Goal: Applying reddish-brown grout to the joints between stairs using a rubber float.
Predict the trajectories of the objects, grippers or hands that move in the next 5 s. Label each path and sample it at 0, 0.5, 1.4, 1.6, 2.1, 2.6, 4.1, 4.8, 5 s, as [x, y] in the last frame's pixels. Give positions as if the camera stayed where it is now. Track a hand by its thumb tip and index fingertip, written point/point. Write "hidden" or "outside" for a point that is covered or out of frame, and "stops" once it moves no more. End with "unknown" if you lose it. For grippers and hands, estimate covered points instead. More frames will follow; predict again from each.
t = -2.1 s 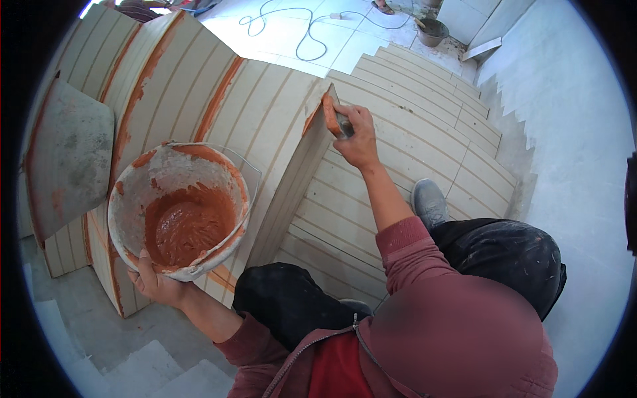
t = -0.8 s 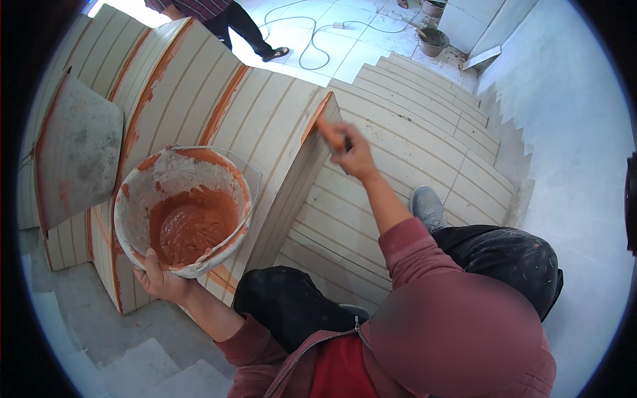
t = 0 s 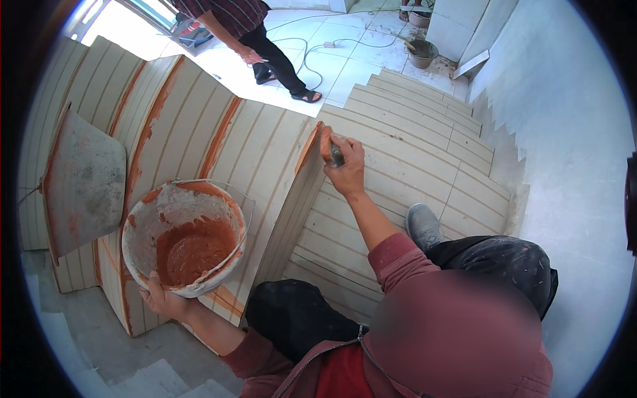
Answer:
white bucket of reddish-brown grout: [184, 238] [185, 237] [184, 240] [184, 238] [182, 240] [184, 252] [196, 249] stops
rubber grout float: [330, 147] [331, 144] [343, 152] [341, 149] [330, 115] [285, 206] [314, 198] stops
left hand: [152, 274]/[143, 265] [152, 272]/[144, 262] [155, 271]/[147, 261] [155, 270]/[145, 259] [157, 271]/[146, 259] [167, 282]/[154, 266] stops
right hand: [331, 161]/[333, 133] [337, 154]/[334, 129] [335, 152]/[340, 124] [334, 154]/[337, 123] [332, 131]/[328, 111] [274, 211]/[262, 171] [324, 210]/[307, 184] [323, 205]/[308, 182] [324, 209]/[309, 178]

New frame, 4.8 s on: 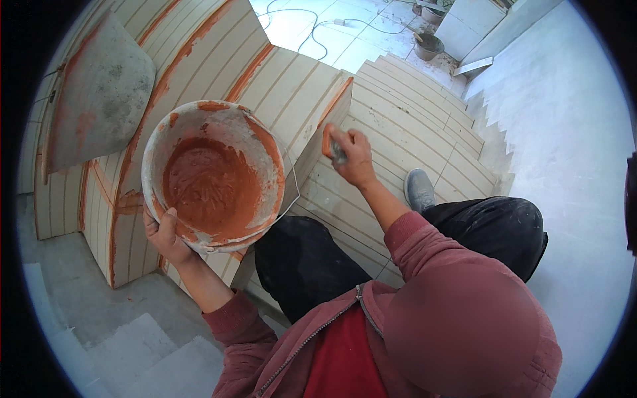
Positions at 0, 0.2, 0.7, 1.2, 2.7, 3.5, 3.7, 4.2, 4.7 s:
rubber grout float: [333, 145] [332, 146] [333, 138] [333, 133] [349, 128] [308, 160] [311, 152] [311, 150] [318, 164]
right hand: [337, 154]/[330, 129] [337, 159]/[332, 126] [337, 154]/[334, 120] [339, 145]/[334, 116] [340, 135]/[348, 106] [313, 174]/[318, 140] [316, 173]/[317, 138] [320, 170]/[315, 139] [326, 176]/[321, 145]

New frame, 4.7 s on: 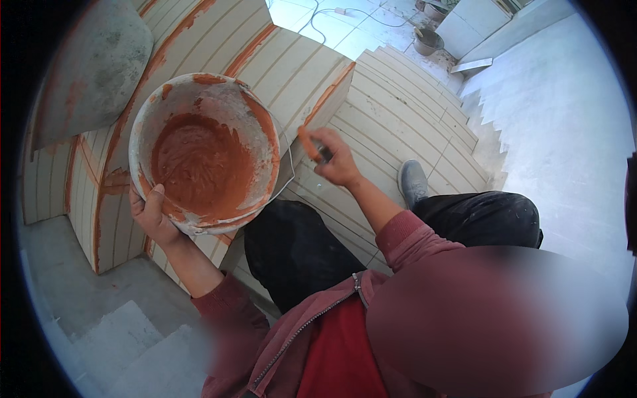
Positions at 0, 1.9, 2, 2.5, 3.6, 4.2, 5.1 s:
rubber grout float: [314, 147] [322, 171] [324, 178] [310, 141] [343, 116] [301, 179] [330, 156]
right hand: [321, 161]/[317, 128] [308, 163]/[301, 133] [311, 169]/[304, 141] [311, 165]/[306, 134] [338, 125]/[338, 93] [315, 190]/[298, 163] [324, 135]/[314, 122]

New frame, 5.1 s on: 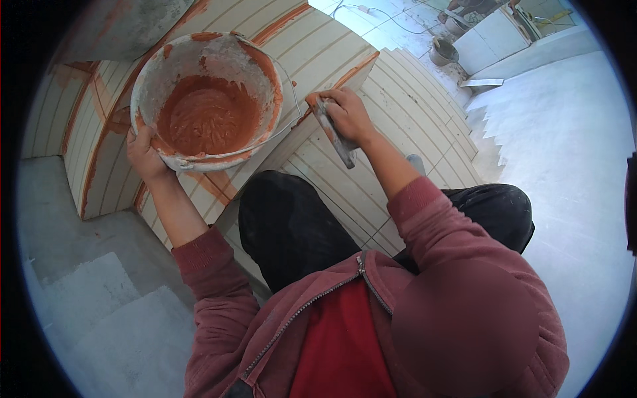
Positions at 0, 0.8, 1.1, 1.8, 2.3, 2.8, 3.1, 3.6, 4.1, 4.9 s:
white bucket of reddish-brown grout: [206, 101] [207, 103] [204, 103] [205, 103] [204, 103] [204, 101] [207, 94] [207, 113] [205, 112] [178, 117]
rubber grout float: [331, 130] [306, 149] [310, 145] [307, 132] [315, 139] [317, 137] [317, 134] [321, 86] [231, 141] [288, 177]
left hand: [149, 126]/[147, 109] [149, 126]/[147, 110] [147, 126]/[145, 110] [147, 128]/[142, 110] [148, 126]/[144, 109] [148, 120]/[144, 106] [148, 116]/[145, 102] [152, 147]/[145, 126] [163, 153]/[151, 127] [144, 143]/[138, 137]
right hand: [328, 108]/[321, 96] [299, 143]/[293, 117] [313, 146]/[306, 121] [318, 146]/[311, 119] [326, 141]/[319, 118] [324, 123]/[316, 104] [307, 109]/[301, 105] [327, 54]/[294, 56] [209, 135]/[208, 137] [308, 181]/[285, 163]

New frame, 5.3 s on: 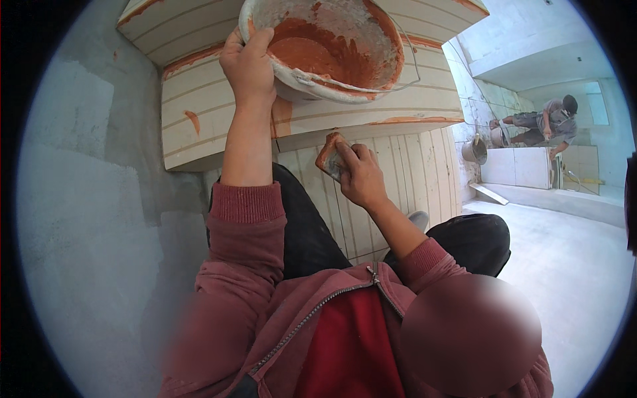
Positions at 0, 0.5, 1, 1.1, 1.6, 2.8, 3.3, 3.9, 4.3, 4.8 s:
white bucket of reddish-brown grout: [321, 45] [332, 47] [340, 44] [337, 44] [337, 46] [335, 44] [333, 41] [336, 41] stops
rubber grout float: [332, 159] [340, 157] [328, 167] [328, 181] [340, 159] [369, 159] [359, 160] [354, 159] [359, 148] [361, 152]
left hand: [267, 29]/[265, 20] [284, 26]/[281, 16] [292, 27]/[290, 15] [290, 28]/[287, 15] [291, 29]/[287, 13] [287, 26]/[284, 13] [284, 27]/[280, 12] [288, 25]/[285, 11] stops
right hand: [350, 169]/[342, 140] [356, 169]/[349, 139] [344, 168]/[336, 138] [343, 180]/[332, 151] [359, 169]/[350, 139] [377, 138]/[367, 123] [372, 166]/[371, 139] [367, 167]/[365, 138] [371, 163]/[371, 134] [374, 161]/[375, 136]

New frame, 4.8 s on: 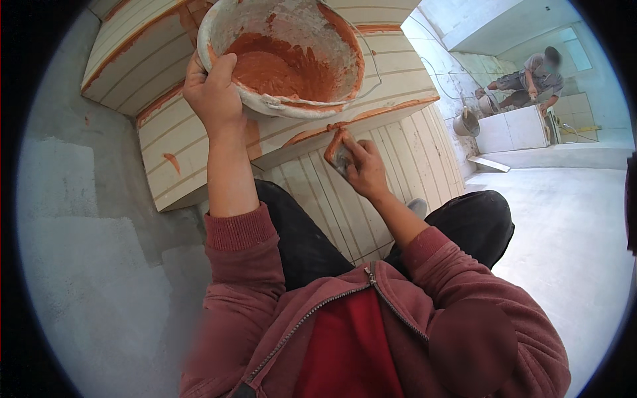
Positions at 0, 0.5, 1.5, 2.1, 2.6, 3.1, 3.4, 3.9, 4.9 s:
white bucket of reddish-brown grout: [281, 55] [281, 56] [277, 61] [280, 59] [278, 61] [279, 60] [276, 61] [270, 65] [275, 64]
rubber grout float: [339, 154] [346, 164] [348, 152] [365, 143] [330, 163] [337, 160] [324, 192] [296, 167] [313, 164]
right hand: [355, 161]/[350, 136] [361, 160]/[356, 137] [354, 155]/[351, 131] [372, 142]/[375, 121] [340, 152]/[330, 133] [339, 133]/[328, 128] [324, 180]/[310, 165] [312, 180]/[294, 158] [323, 174]/[305, 153]

